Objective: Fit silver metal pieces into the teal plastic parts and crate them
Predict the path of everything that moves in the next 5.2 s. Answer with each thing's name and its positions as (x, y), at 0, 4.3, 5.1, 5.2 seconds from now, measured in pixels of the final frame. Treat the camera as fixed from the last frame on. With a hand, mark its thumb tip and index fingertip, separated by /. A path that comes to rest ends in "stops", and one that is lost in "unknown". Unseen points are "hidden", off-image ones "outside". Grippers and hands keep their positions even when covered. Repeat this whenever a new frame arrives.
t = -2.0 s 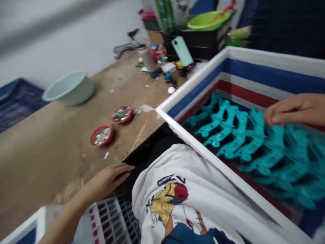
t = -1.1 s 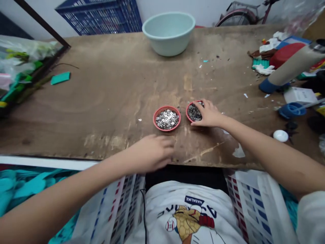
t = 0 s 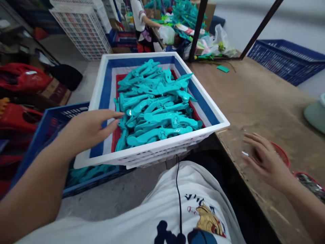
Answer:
left hand: (121, 122)/(128, 117) (117, 76)/(102, 67) (154, 128)/(156, 121) (155, 127)/(156, 120)

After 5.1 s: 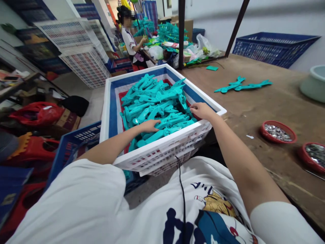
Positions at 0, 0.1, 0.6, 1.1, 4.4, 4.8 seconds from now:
long teal plastic part: (165, 123) (165, 122) (139, 83) (130, 85) hidden hidden
long teal plastic part: hidden hidden (140, 84) (164, 64) (213, 87) (213, 87)
left hand: (160, 131)/(161, 125) (160, 130)/(160, 124) (148, 96)/(145, 88) (155, 105)/(148, 88) unknown
right hand: (191, 110)/(189, 109) (191, 110)/(189, 109) (166, 121)/(169, 99) (185, 91)/(176, 95) (179, 115)/(178, 114) (171, 115)/(171, 102)

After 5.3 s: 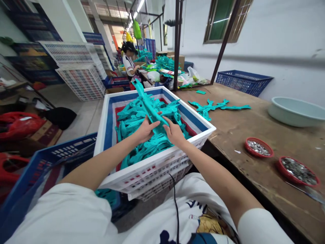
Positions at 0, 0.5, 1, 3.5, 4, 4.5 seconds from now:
long teal plastic part: (148, 107) (85, 109) (46, 181) hidden hidden hidden
long teal plastic part: (152, 106) (204, 114) (204, 114) (204, 114) (204, 114) hidden
long teal plastic part: hidden hidden (164, 138) (85, 102) hidden hidden
long teal plastic part: hidden hidden hidden (177, 103) (220, 112) (220, 112)
left hand: (163, 124)/(157, 110) (137, 105)/(123, 98) (155, 149)/(155, 143) (137, 104)/(137, 100) unknown

